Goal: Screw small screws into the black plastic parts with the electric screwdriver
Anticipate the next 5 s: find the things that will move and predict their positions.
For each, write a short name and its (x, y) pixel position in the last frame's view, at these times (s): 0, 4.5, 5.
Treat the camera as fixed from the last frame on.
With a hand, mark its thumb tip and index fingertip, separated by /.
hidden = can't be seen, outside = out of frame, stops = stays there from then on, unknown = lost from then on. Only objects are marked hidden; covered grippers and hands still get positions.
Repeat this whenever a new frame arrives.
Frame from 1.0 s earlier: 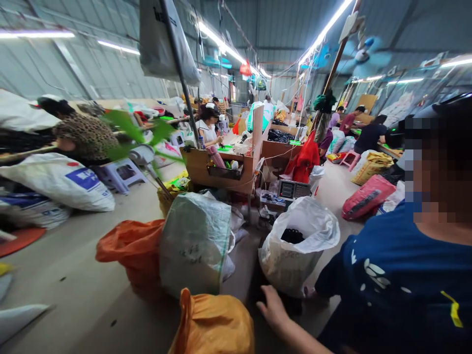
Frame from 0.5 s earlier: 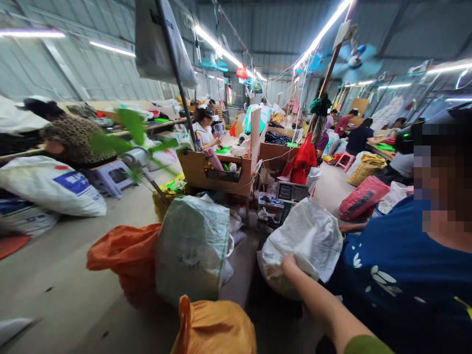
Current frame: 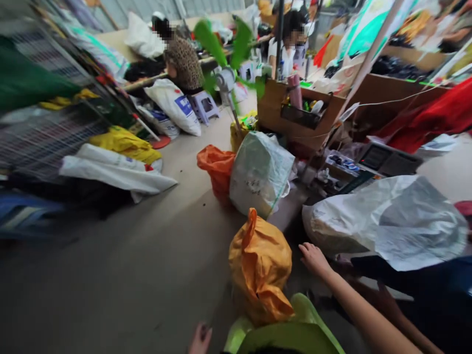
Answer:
right hand: (304, 256)/(298, 245) (464, 232)/(446, 235) (408, 213)/(408, 215)

